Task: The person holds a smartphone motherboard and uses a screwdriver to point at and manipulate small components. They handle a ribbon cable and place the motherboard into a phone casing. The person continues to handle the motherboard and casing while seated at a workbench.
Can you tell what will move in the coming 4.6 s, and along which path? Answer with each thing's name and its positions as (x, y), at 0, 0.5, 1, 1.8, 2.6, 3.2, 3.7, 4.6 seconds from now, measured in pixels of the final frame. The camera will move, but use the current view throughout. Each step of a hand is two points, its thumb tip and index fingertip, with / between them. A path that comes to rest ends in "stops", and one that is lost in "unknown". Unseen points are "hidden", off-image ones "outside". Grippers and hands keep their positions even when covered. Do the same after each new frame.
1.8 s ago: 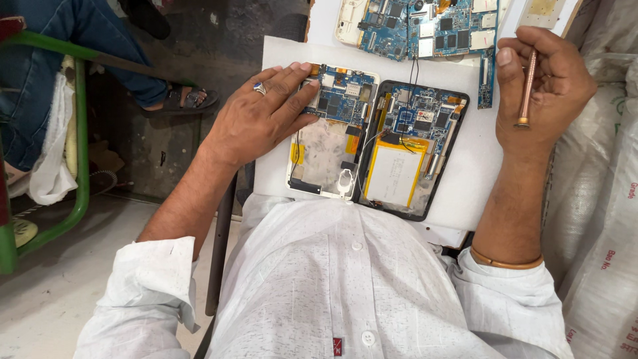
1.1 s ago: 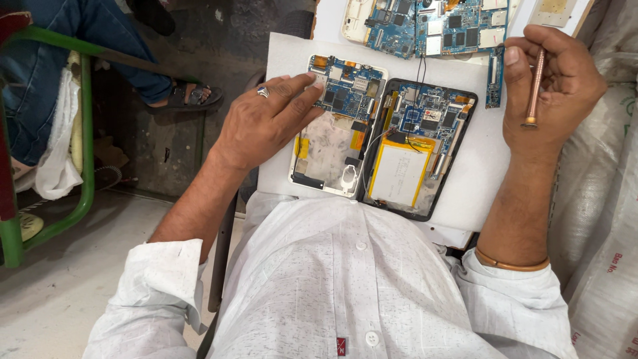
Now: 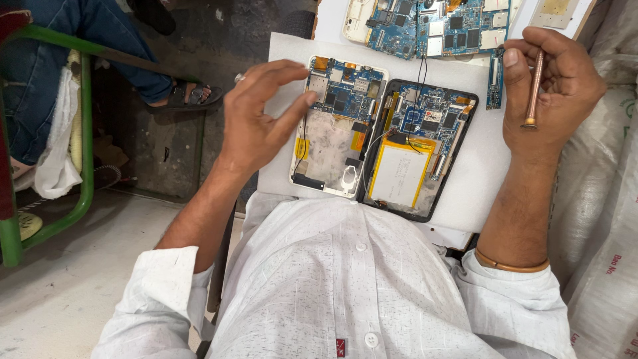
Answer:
white tablet casing with blue motherboard: (339, 127) (338, 129) (334, 145) (330, 137) (334, 136) stops
left hand: (313, 98)/(304, 73) (336, 136)/(320, 60) (330, 134)/(309, 91) (327, 106)/(321, 85) (327, 107)/(323, 77) (327, 107)/(324, 85) (338, 130)/(320, 72) (338, 138)/(307, 58)

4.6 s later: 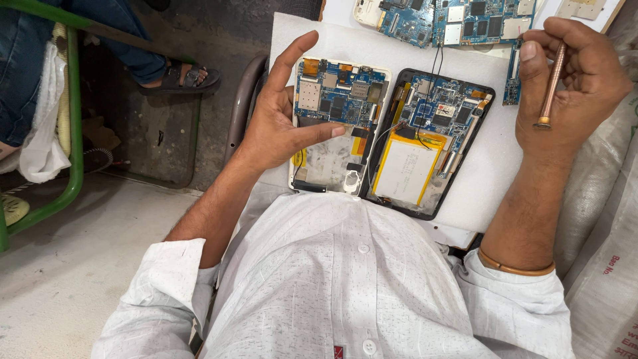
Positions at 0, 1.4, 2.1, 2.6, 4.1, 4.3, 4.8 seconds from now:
white tablet casing with blue motherboard: (339, 127) (346, 179) (345, 186) (342, 219) (359, 133) (362, 128) (350, 113)
copper-colored screwdriver: (551, 85) (560, 89) (442, 238) (447, 269) (469, 123) (474, 115) (430, 131)
left hand: (341, 128)/(311, 39) (323, 159)/(317, 157) (355, 203)/(320, 171) (354, 234)/(319, 203) (352, 116)/(348, 81) (348, 111)/(353, 66) (333, 88)/(334, 57)
right hand: (528, 52)/(544, 31) (539, 55)/(560, 36) (388, 198)/(401, 176) (381, 243)/(395, 222) (416, 93)/(421, 79) (425, 80)/(426, 68) (393, 111)/(397, 82)

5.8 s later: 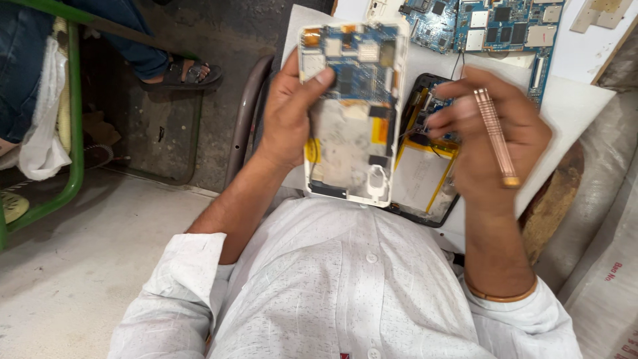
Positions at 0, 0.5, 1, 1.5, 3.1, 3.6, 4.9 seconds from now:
white tablet casing with blue motherboard: (351, 115) (322, 105) (322, 104) (323, 108) (326, 109) (327, 109) (342, 106)
copper-colored screwdriver: (495, 135) (541, 169) (436, 151) (542, 77) outside (514, 37) (579, 146)
L-shaped blue circuit board with black wires: (508, 25) (508, 25) (508, 25) (508, 25) (468, 0) (448, 21) (448, 21)
left hand: (329, 75)/(338, 48) (304, 67)/(309, 50) (308, 68)/(310, 51) (308, 69)/(312, 52) (310, 72)/(314, 55) (312, 73)/(315, 53) (334, 74)/(320, 32)
right hand: (466, 102)/(469, 78) (523, 123)/(540, 114) (439, 120)/(450, 110) (524, 56)/(556, 58) outside (478, 33)/(501, 11) (566, 88)/(582, 96)

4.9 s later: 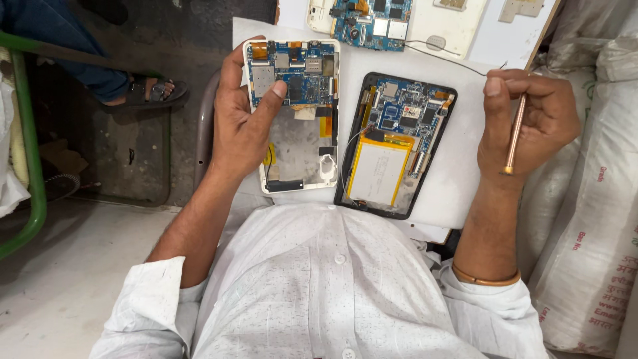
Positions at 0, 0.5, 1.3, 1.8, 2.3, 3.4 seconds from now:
copper-colored screwdriver: (515, 133) (517, 128) (395, 170) (446, 162) (531, 142) (517, 140)
right hand: (497, 80)/(512, 87) (493, 77)/(507, 84) (372, 132)/(371, 127) (413, 122)/(417, 115) (543, 101)/(500, 90) (505, 89)/(490, 84)

